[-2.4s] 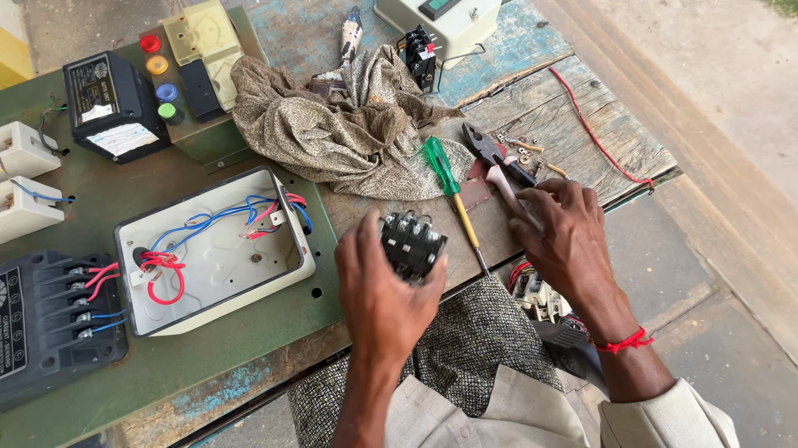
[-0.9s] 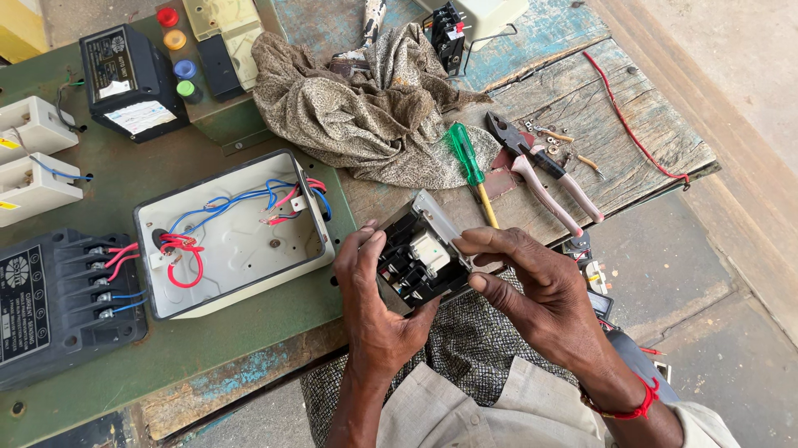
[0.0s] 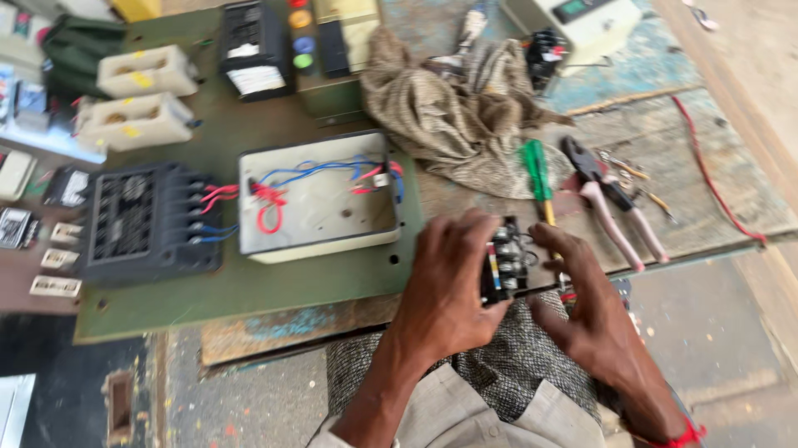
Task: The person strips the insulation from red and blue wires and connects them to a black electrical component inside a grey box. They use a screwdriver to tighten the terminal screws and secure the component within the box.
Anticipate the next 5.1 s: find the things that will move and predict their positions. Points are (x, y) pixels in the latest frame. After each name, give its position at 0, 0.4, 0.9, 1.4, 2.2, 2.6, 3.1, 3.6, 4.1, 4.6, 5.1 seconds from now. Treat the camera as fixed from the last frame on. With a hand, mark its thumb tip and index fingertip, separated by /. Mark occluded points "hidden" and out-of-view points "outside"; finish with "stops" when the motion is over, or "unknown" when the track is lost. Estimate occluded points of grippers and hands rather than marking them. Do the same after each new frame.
black contactor: (504, 261) (501, 306) (482, 255) (453, 231) (353, 146) (353, 146) (353, 146) (353, 146) (353, 146) (353, 146) hidden
patterned brown rag: (459, 112) (459, 112) (459, 112) (459, 112) (459, 112) (459, 112) (459, 112) (459, 112) (448, 84) (487, 31) (420, 181)
green metal panel with grey box: (256, 162) (256, 162) (257, 164) (260, 163) (274, 176) (264, 174) stops
bunch of red wires: (266, 202) (266, 202) (266, 202) (266, 202) (266, 202) (266, 202) (266, 202) (266, 202) (266, 202) (239, 218) (269, 220)
left hand: (505, 295)/(493, 215) (510, 317)/(529, 221) (354, 267)/(330, 248) (342, 261)/(335, 268) (367, 272)/(357, 278) (310, 258)/(300, 244) (318, 244)/(306, 207) (367, 242)/(362, 207) (329, 223)/(315, 218) (323, 257)/(316, 251) (273, 239)/(276, 244)
right hand: (535, 309)/(542, 235) (503, 318)/(521, 218) (484, 283)/(541, 193) (479, 261)/(532, 173) (462, 206)/(517, 116) (360, 233)/(359, 226) (427, 123)/(414, 101) (373, 223)/(373, 187) (440, 139)/(431, 101) outside (341, 253)/(318, 225)

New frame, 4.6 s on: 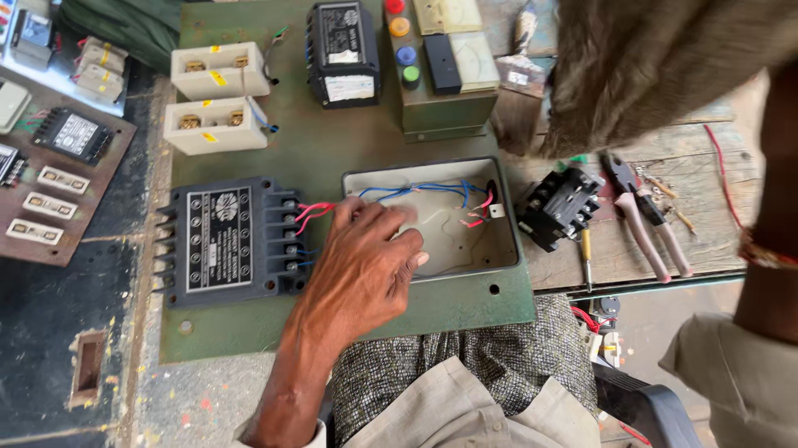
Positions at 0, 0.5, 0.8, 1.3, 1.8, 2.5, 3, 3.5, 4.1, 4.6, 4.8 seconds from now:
patterned brown rag: (648, 68) (525, 198) (525, 193) (524, 186) (525, 184) (533, 183) (528, 183) (520, 189) (526, 186) (516, 186) (565, 165)
bunch of red wires: (327, 209) (367, 218) (372, 227) (368, 228) (369, 227) (352, 216) stops
left hand: (417, 264)/(410, 256) (381, 243)/(373, 245) (376, 242)/(372, 248) (364, 235)/(367, 241) (367, 234)/(368, 243) (372, 234)/(369, 243) (373, 230)/(369, 240) (371, 231)/(370, 241) (370, 233)/(367, 243) (365, 230)/(364, 239) (367, 227)/(366, 238)
right hand: (742, 30)/outside (436, 262)/(416, 230) (423, 224)/(423, 220) (409, 243)/(389, 228) (430, 248)/(393, 248) (454, 232)/(466, 230) (462, 242)/(480, 238) (412, 228)/(414, 206) (437, 245)/(443, 239) (447, 241)/(435, 235) (527, 168)/(494, 155)

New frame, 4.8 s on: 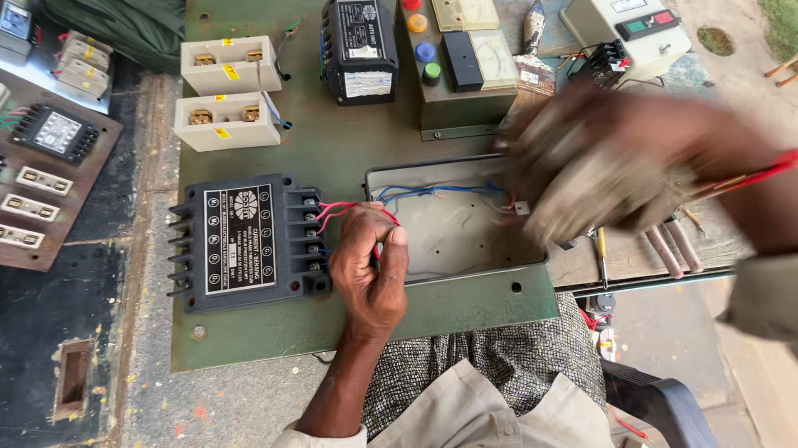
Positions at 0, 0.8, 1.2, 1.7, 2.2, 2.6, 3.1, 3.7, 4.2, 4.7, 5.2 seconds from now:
black contactor: hidden (571, 209) (571, 209) (571, 209) (571, 209) (579, 203) (585, 209) (603, 206) stops
patterned brown rag: (592, 168) (588, 129) stops
bunch of red wires: (382, 213) (389, 215) (386, 215) (385, 215) (387, 216) (352, 211) (396, 222) stops
blue wire: (433, 189) (433, 189) (439, 176) (443, 176) (439, 182) stops
small metal screw with washer: hidden hidden hidden hidden hidden hidden (444, 255) (517, 270) (528, 284) (533, 278) (537, 275)
left hand: (399, 229)/(397, 241) (404, 231)/(400, 240) (402, 232)/(398, 241) (402, 233)/(397, 243) (407, 233)/(401, 241) (418, 238)/(414, 238) (450, 260)/(444, 245) (518, 279)/(512, 261) (538, 294)/(520, 278) (528, 277)/(537, 265) (530, 275)/(532, 265)
right hand: (553, 170)/(515, 158) (516, 190)/(490, 171) (493, 166)/(482, 161) (503, 147)/(510, 148) (579, 164)/(582, 132) (551, 232)/(590, 157) (561, 237)/(600, 155) (535, 292)/(519, 266) (542, 291)/(529, 280) (546, 283)/(532, 273) (541, 289)/(545, 271)

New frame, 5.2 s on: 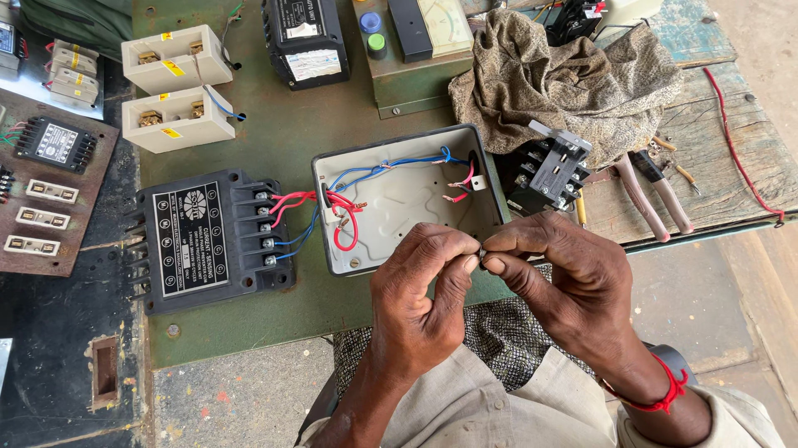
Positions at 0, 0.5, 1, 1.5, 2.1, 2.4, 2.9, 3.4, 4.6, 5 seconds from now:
small metal screw with washer: (481, 253) (485, 254) (488, 258) (489, 260) (490, 259) (488, 260) (496, 262) stops
left hand: (471, 254)/(472, 243) (476, 257)/(478, 239) (484, 263)/(482, 244) (486, 264)/(483, 248) (488, 265)/(484, 246) (490, 265)/(484, 247) (486, 268)/(489, 249) (475, 269)/(493, 244) (488, 263)/(494, 248) (486, 257)/(492, 252)
right hand: (489, 267)/(492, 247) (493, 263)/(493, 246) (503, 264)/(494, 255) (501, 270)/(499, 252) (502, 267)/(502, 259) (499, 261)/(502, 266) (503, 264)/(502, 263) (511, 250)/(497, 263) (516, 262)/(497, 256) (509, 268)/(496, 264)

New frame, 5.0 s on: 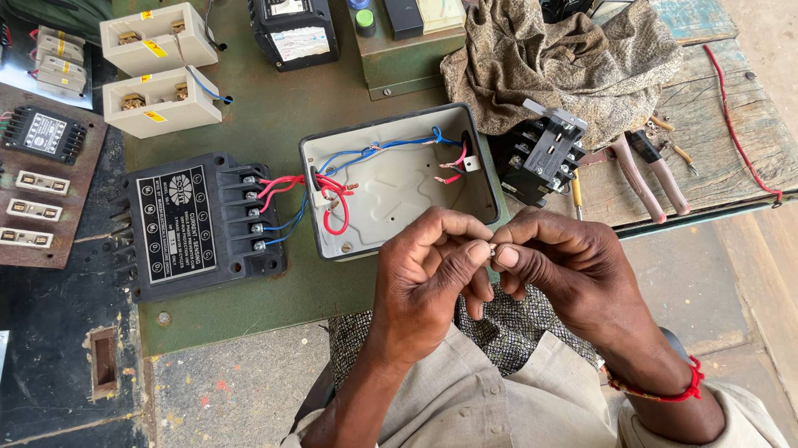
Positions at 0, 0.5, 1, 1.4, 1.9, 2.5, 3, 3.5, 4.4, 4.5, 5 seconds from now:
bunch of red wires: (333, 195) (333, 195) (333, 195) (333, 195) (333, 195) (333, 195) (333, 195) (316, 192) stops
small metal screw with washer: (493, 250) (488, 248) (490, 245) (487, 247) (486, 247) (474, 250) hidden hidden hidden hidden hidden
left hand: (482, 245)/(488, 239) (475, 242)/(486, 238) (483, 249)/(487, 242) (481, 245)/(485, 242) (474, 246)/(475, 237) (460, 255)/(462, 248) (391, 246)/(382, 221) (349, 209)/(352, 193) (347, 200)/(354, 195) stops
right hand: (505, 255)/(492, 252) (507, 250)/(493, 250) (509, 242)/(493, 254) (506, 238)/(488, 254) (512, 242)/(493, 245) (498, 247)/(476, 246) (456, 218)/(446, 213) (403, 224)/(392, 215) (404, 225)/(393, 216) stops

